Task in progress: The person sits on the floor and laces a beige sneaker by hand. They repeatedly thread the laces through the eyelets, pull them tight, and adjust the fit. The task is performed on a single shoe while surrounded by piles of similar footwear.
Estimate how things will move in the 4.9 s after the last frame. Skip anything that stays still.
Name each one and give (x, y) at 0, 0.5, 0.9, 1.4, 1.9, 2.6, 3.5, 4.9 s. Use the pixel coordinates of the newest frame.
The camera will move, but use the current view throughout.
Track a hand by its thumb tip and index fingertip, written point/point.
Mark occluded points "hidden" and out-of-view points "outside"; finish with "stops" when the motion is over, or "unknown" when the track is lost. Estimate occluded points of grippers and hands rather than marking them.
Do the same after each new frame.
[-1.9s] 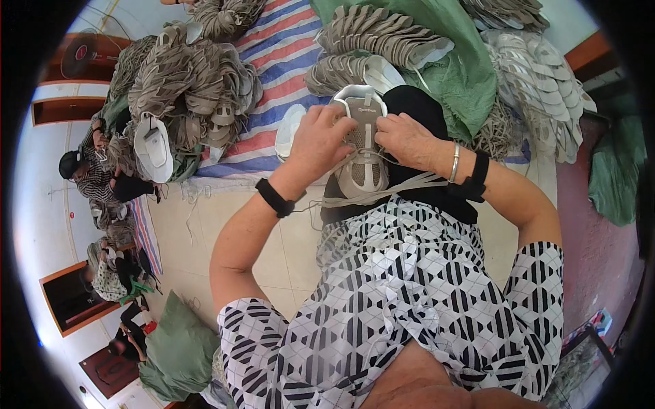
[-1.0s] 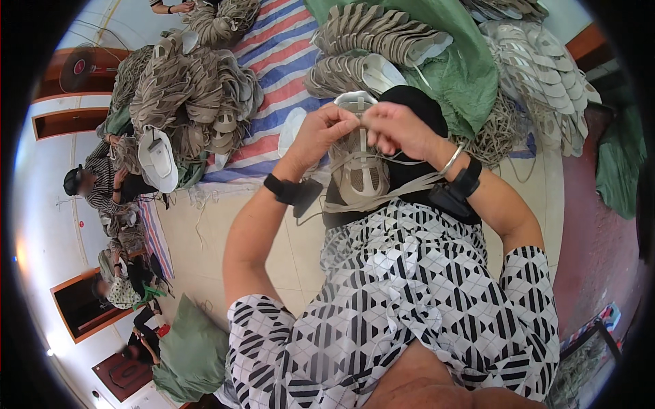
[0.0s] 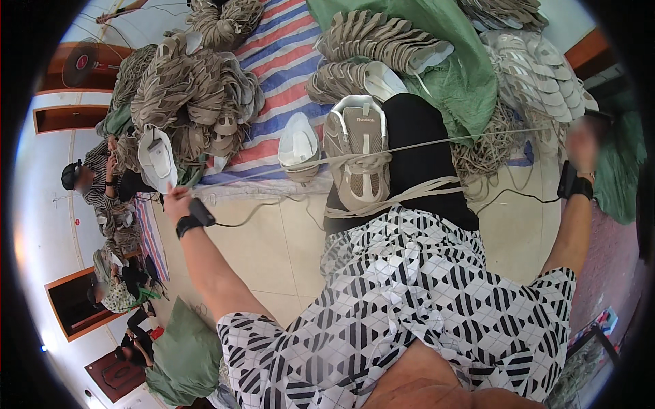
left hand: (174, 184)/(174, 177) (350, 163)/(350, 157) (357, 163)/(350, 159) (359, 144)/(345, 151) (345, 158)/(335, 157) (271, 116)/(271, 115) (241, 148)/(246, 152) (341, 158)/(340, 165)
right hand: (579, 121)/(576, 118) (394, 178)/(391, 172) (400, 167)/(397, 162) (457, 98)/(455, 103) (399, 158)/(397, 168) (388, 162)/(391, 169) (399, 156)/(402, 158) (392, 158)/(394, 155)

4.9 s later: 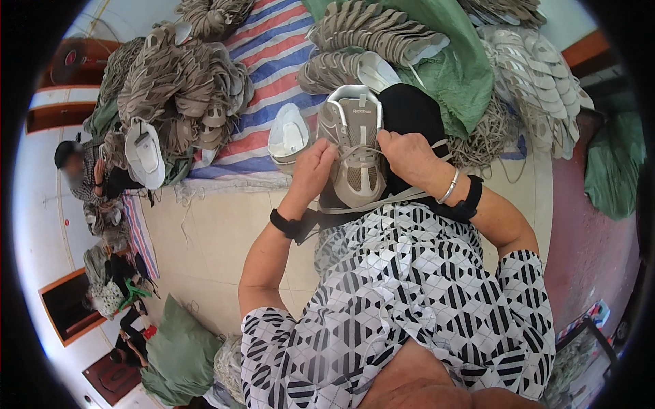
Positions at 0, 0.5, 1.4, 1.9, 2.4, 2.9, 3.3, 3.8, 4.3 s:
left hand: (334, 148)/(333, 156) (339, 145)/(338, 155) (332, 150)/(339, 134) (353, 104)/(346, 107) (369, 143)/(372, 132) (340, 123)/(339, 124) (163, 144)/(169, 141) (284, 131)/(289, 120) (351, 151)/(340, 149)
right hand: (388, 148)/(391, 146) (388, 150)/(389, 146) (389, 147)/(379, 138) (385, 149)/(385, 145) (388, 140)/(389, 138) (357, 162)/(345, 149) (506, 66)/(497, 60) (419, 142)/(418, 146) (388, 127)/(391, 126)

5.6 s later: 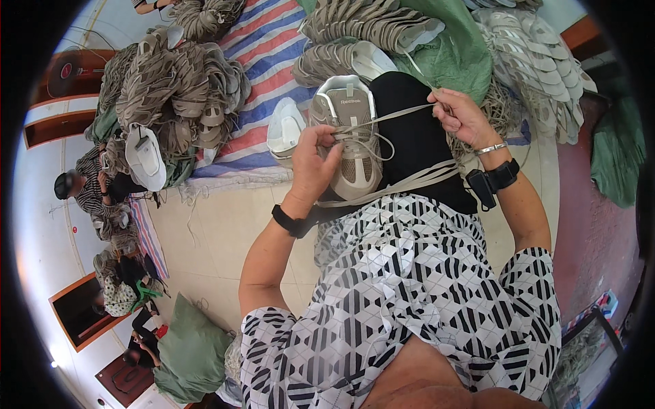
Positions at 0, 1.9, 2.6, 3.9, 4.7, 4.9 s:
left hand: (341, 148)/(331, 132) (336, 130)/(326, 125) (233, 118)/(234, 113) (325, 135)/(328, 140) (326, 135)/(328, 142) (329, 131)/(331, 139)
right hand: (437, 92)/(432, 100) (454, 88)/(447, 94) (385, 112)/(382, 120) (384, 129)/(388, 128) stops

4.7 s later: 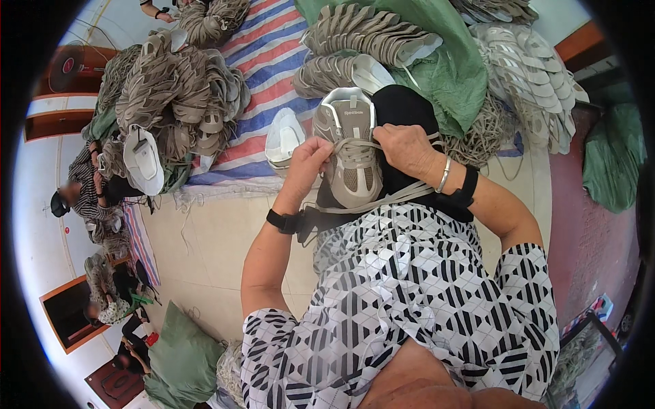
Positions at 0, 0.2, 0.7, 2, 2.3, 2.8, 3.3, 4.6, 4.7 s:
left hand: (328, 145)/(330, 152) (332, 141)/(333, 149) (338, 137)/(336, 129) (351, 126)/(349, 130) (341, 130)/(338, 129) (343, 135)/(340, 133) (349, 133)/(349, 127) (344, 135)/(339, 129) (345, 134)/(337, 132)
right hand: (383, 143)/(384, 141) (383, 140)/(385, 140) (387, 136)/(380, 131) (378, 88)/(379, 90) (395, 93)/(393, 100) (394, 102)/(390, 104) (396, 103)/(388, 106) (370, 129)/(373, 129) (372, 133)/(376, 131)

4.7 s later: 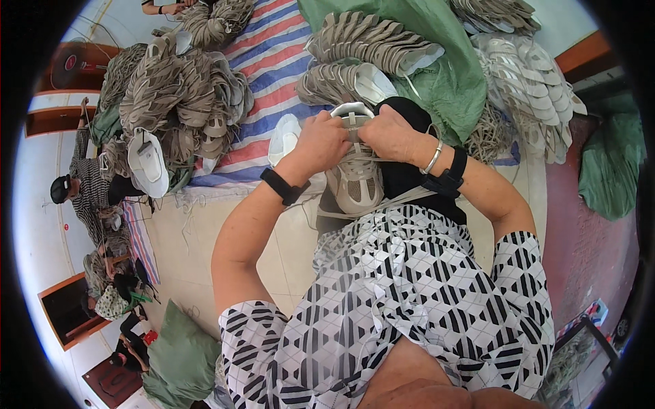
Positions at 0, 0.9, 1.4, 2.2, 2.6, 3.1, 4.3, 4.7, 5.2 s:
left hand: (348, 146)/(340, 143) (345, 151)/(340, 147) (347, 150)/(340, 147) (351, 150)/(343, 147) (352, 154)/(336, 156) (299, 146)/(309, 157) (352, 162)/(340, 156) (339, 152)/(330, 147) (316, 141)/(315, 141)
right hand: (372, 145)/(376, 143) (369, 139)/(371, 138) (371, 143)/(372, 144) (356, 134)/(363, 148) (369, 136)/(372, 130) (366, 150)/(366, 144) (373, 135)/(377, 134) (455, 116)/(453, 119) (380, 171)/(384, 166)

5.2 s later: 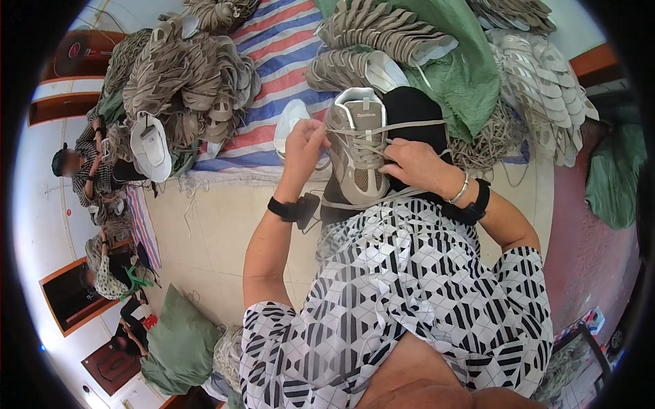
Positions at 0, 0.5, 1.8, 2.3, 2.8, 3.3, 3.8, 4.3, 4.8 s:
left hand: (323, 129)/(323, 129) (259, 113)/(258, 105) (356, 129)/(347, 126) (319, 124)/(325, 126) (332, 141)/(335, 147) (327, 140)/(331, 140) (335, 141)/(337, 149) (342, 139)/(335, 133) (332, 142)/(339, 131)
right hand: (388, 161)/(393, 157) (394, 152)/(390, 145) (383, 156)/(386, 151) (410, 109)/(412, 107) (390, 123)/(392, 121) (387, 133)/(390, 134) (385, 135)/(389, 136) (387, 131)/(385, 128) (382, 134)/(385, 130)

